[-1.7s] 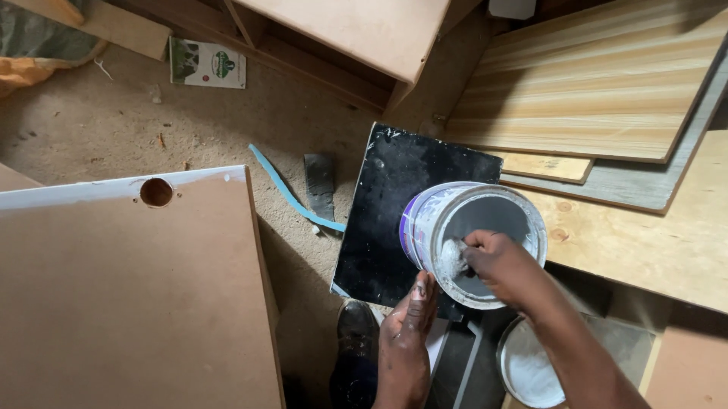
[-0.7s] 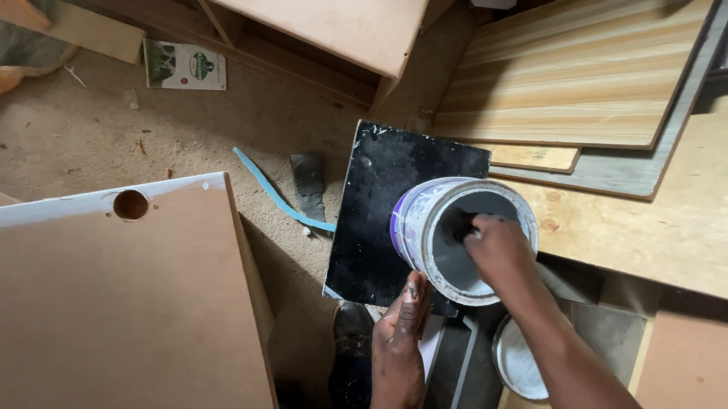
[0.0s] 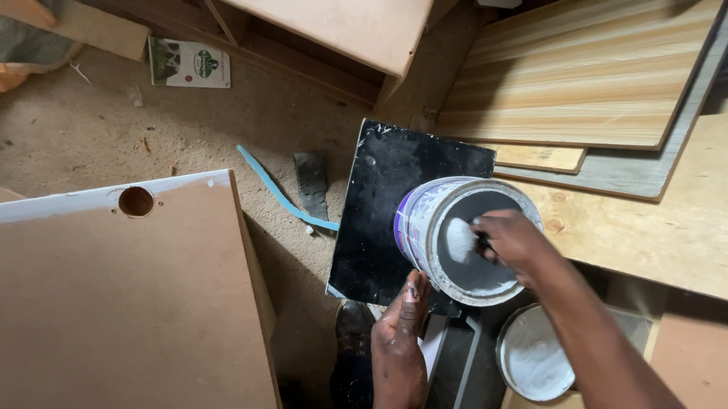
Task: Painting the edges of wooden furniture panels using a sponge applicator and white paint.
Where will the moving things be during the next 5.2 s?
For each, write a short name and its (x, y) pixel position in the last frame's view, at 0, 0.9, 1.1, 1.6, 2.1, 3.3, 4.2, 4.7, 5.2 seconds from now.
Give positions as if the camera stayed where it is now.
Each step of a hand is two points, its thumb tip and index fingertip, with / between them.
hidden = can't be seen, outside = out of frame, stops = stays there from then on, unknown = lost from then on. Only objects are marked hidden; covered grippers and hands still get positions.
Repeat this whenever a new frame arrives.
white paint sponge applicator: (461, 240) (468, 270) (470, 276) (469, 264) (483, 273) (330, 265) (259, 244) (247, 214) (233, 185)
brown door panel with white edges and hinge holes: (125, 299) (125, 299) (125, 299) (125, 299) (125, 299) (125, 299) (13, 303) (9, 312) (3, 315)
left hand: (409, 291)/(414, 272) (414, 294)/(421, 275) (416, 294)/(422, 275) (422, 299)/(427, 281) (412, 298)/(424, 275) (145, 209)/(166, 197) (179, 277)/(56, 254) (185, 275)/(60, 253) (185, 274)/(63, 256)
right hand: (476, 221)/(470, 234) (464, 245)/(484, 257) (466, 256)/(468, 265) (480, 266)/(477, 251) (495, 260)/(478, 258) (343, 269)/(322, 253) (282, 242)/(279, 222) (265, 207)/(271, 174) (246, 166)/(246, 184)

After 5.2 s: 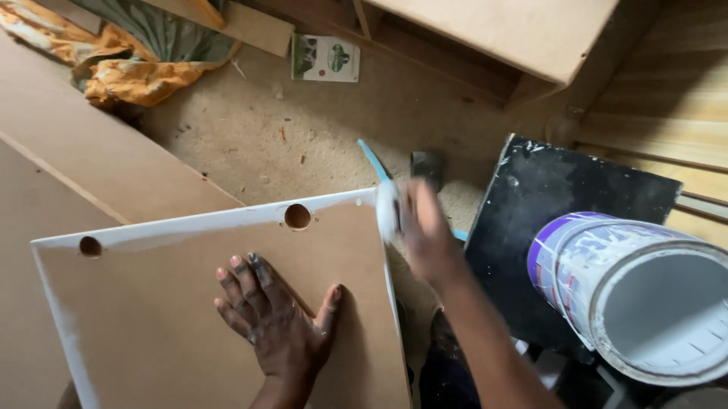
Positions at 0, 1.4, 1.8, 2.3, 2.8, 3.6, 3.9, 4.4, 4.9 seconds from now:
white paint sponge applicator: (388, 211) (384, 200) (384, 221) (396, 229) (380, 174) (399, 266) (423, 399) (391, 207) (394, 236)
brown door panel with white edges and hinge holes: (225, 315) (221, 304) (224, 308) (232, 309) (228, 320) (231, 336) (236, 329) (234, 327) (218, 331)
left hand: (339, 288)/(252, 260) (339, 288)/(252, 261) (337, 290)/(252, 262) (339, 285)/(252, 259) (337, 287)/(253, 260) (360, 304)/(266, 258) (359, 299)/(268, 257) (354, 296)/(266, 254) (360, 304)/(265, 257)
right hand: (403, 195)/(399, 211) (398, 191)/(393, 200) (403, 209)/(396, 223) (388, 205)/(366, 220) (394, 167)/(390, 170) (410, 251)/(405, 258) (434, 393)/(424, 385) (385, 197)/(365, 207) (403, 218)/(388, 215)

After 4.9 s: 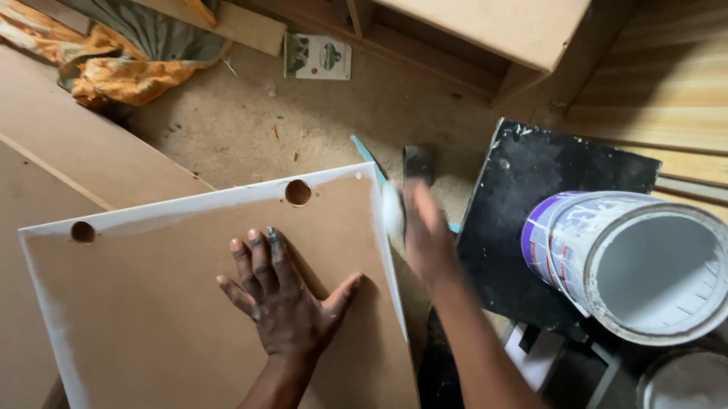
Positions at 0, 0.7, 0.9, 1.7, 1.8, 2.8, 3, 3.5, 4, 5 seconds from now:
white paint sponge applicator: (394, 212) (387, 212) (416, 343) (395, 376) (426, 368) (581, 270) (609, 252) (618, 289) (614, 288) (603, 273)
brown door panel with white edges and hinge holes: (222, 301) (220, 346) (215, 356) (183, 346) (204, 333) (274, 288) stops
left hand: (362, 280)/(266, 234) (360, 273)/(269, 232) (357, 273)/(269, 231) (313, 305)/(257, 268) (317, 302)/(261, 269) (592, 365)/(564, 314) (585, 360)/(572, 315) (598, 358)/(581, 301) (602, 359)/(589, 299) (589, 353)/(586, 300)
right hand: (402, 192)/(387, 194) (399, 199)/(399, 201) (427, 331)/(431, 340) (416, 376)/(401, 363) (450, 377)/(442, 351) (625, 256)/(636, 256) (629, 240)/(618, 242) (636, 274)/(624, 281) (631, 277)/(620, 282) (621, 261)/(612, 277)

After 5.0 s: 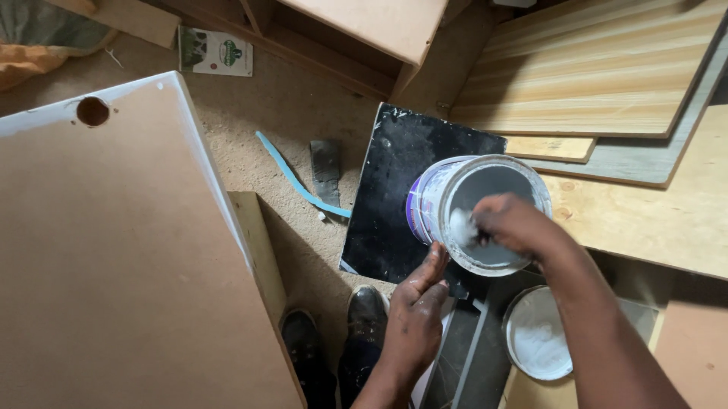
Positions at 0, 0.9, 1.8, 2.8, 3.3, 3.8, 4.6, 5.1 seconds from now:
white paint sponge applicator: (462, 228) (302, 262) (286, 321) (203, 70) (231, 116) (283, 240) (295, 355) (191, 89)
brown door panel with white edges and hinge holes: (121, 258) (34, 299) (38, 272) (9, 257) (2, 249) (1, 254) outside (2, 269)
left hand: (441, 287)/(441, 246) (155, 248)/(80, 225) (197, 250)/(84, 220) (201, 249)/(85, 217) (202, 248)/(83, 216) (200, 249)/(79, 218) (203, 257)/(85, 221) (215, 259)/(90, 216)
right hand: (473, 216)/(469, 230) (307, 279)/(307, 247) (299, 312)/(296, 312) (214, 59)/(211, 51) (217, 102)/(191, 112) (269, 214)/(257, 230) (305, 363)/(299, 340) (204, 75)/(204, 77)

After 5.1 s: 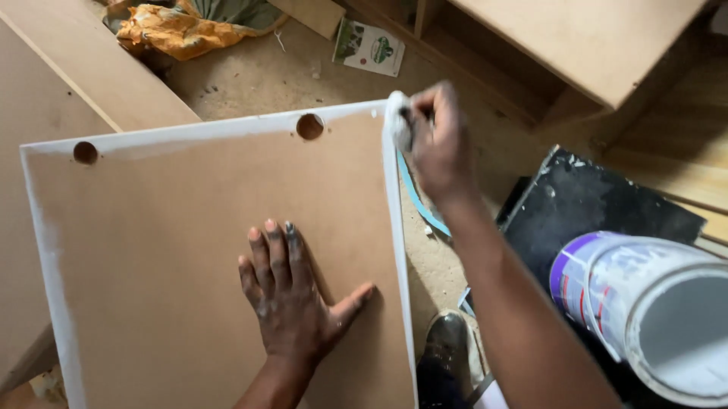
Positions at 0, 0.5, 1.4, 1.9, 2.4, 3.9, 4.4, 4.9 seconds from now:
white paint sponge applicator: (398, 122) (400, 125) (408, 254) (406, 343) (445, 370) outside (534, 401) (589, 359)
brown door panel with white edges and hinge holes: (224, 267) (224, 243) (241, 274) (232, 289) (236, 298) (253, 305) (321, 254) (321, 254)
left hand: (373, 288)/(286, 228) (373, 286)/(287, 227) (370, 288)/(285, 232) (367, 285)/(282, 233) (377, 308)/(307, 260) (391, 318)/(328, 280) outside/(615, 356) outside/(604, 352)
right hand: (414, 110)/(416, 113) (393, 115)/(372, 124) (424, 239)/(439, 217) (418, 345)/(423, 336) (483, 364)/(451, 353) outside (666, 299)/(665, 279) (666, 306)/(661, 317)

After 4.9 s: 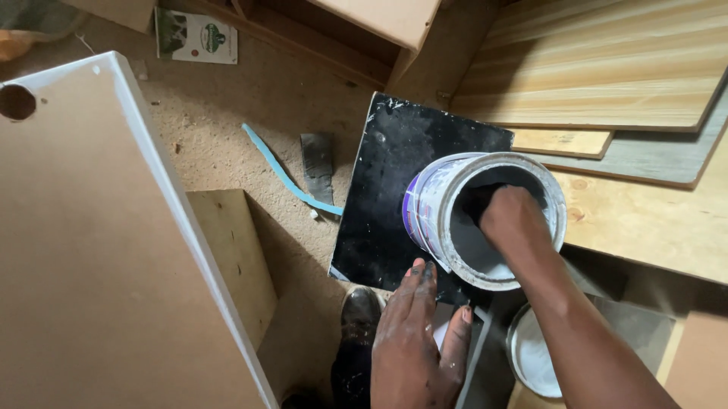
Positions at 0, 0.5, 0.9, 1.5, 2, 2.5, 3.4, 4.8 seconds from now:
white paint sponge applicator: (447, 284) (482, 225) (478, 241) (359, 371) (281, 362) (261, 343) (315, 363) (192, 233)
brown door panel with white edges and hinge holes: (98, 248) (98, 248) (98, 248) (15, 315) (24, 321) (13, 321) outside outside
left hand: (465, 312)/(429, 268) (462, 317)/(443, 269) (470, 321)/(453, 268) (193, 291)/(124, 251) (189, 292)/(89, 252) (191, 290)/(91, 250) (189, 298)/(91, 257) (172, 290)/(98, 245)
right hand: (500, 216)/(500, 227) (499, 208)/(489, 214) (495, 219)/(479, 227) (373, 369)/(364, 341) (300, 359)/(296, 364) (272, 338)/(275, 336) (297, 330)/(285, 321) (210, 233)/(207, 228)

